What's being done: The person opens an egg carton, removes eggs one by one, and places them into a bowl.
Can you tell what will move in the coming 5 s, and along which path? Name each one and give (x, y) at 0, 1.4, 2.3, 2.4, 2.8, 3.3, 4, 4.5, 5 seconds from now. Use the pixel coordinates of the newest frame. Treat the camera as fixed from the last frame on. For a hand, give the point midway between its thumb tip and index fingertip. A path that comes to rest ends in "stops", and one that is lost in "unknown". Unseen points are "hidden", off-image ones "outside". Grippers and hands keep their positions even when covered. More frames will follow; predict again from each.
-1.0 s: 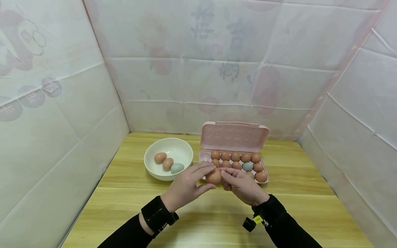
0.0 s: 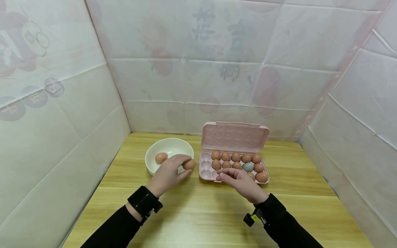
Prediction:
brown egg: (189, 164) (168, 168) (167, 169) stops
left hand: (188, 166) (164, 169) (166, 167) (169, 165) (188, 180) (194, 194) (194, 193) (197, 175) (209, 171)
right hand: (217, 177) (215, 168) (215, 164) (215, 164) (213, 164) (211, 165) (213, 159) (213, 158) (216, 163)

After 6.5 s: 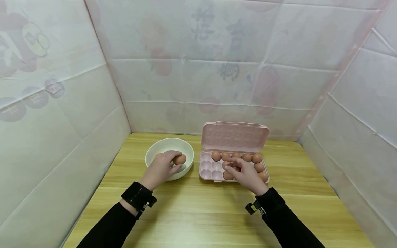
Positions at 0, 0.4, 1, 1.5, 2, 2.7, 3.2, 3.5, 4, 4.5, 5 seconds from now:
brown egg: (180, 159) (177, 163) (176, 167) stops
left hand: (179, 162) (176, 165) (173, 169) (172, 172) (167, 170) (184, 169) (197, 187) stops
right hand: (223, 166) (226, 167) (228, 166) (229, 165) (230, 165) (222, 157) (213, 155) unknown

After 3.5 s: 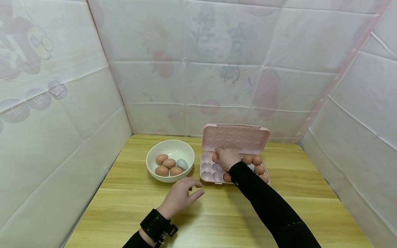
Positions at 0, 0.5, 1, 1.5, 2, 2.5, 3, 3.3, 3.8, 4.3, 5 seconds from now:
brown egg: (216, 157) (215, 157) (215, 156) (217, 155) (212, 160) (209, 172) (209, 176) (209, 176) (204, 173) (179, 159) (179, 153)
left hand: (200, 192) (201, 193) (200, 194) (199, 191) (198, 170) (206, 175) (209, 178) (209, 178) (203, 177) (178, 162) (177, 153)

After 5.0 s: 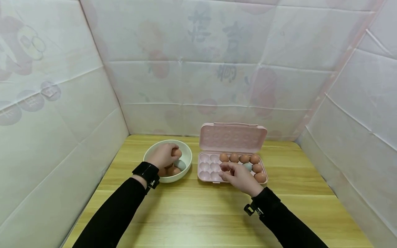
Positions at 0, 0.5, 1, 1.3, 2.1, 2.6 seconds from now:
left hand: (175, 153) (172, 155) (174, 158) (174, 159) (181, 155) (191, 164)

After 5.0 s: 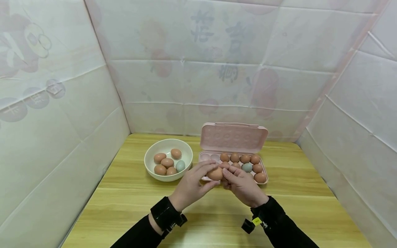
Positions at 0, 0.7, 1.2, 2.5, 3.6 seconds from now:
brown egg: (215, 174) (211, 172) (179, 157) (178, 158) hidden
left hand: (215, 176) (210, 174) (179, 158) (172, 160) (179, 161)
right hand: (217, 171) (218, 173) (229, 171) (223, 161) (224, 164)

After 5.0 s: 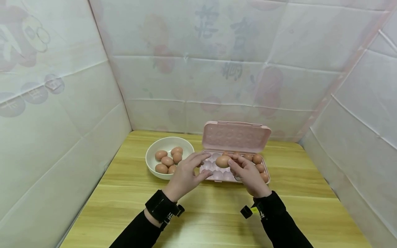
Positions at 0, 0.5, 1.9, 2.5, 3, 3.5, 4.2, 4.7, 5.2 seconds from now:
brown egg: (223, 161) (219, 166) (193, 163) (157, 158) (156, 160) (157, 161) hidden hidden (156, 163)
left hand: (209, 165) (216, 168) (191, 165) (156, 159) (151, 162) (159, 160) (164, 159) (161, 162) (190, 172)
right hand: (225, 159) (222, 164) (222, 174) (229, 172) (233, 169) (232, 165) (227, 155) (225, 155) (222, 155)

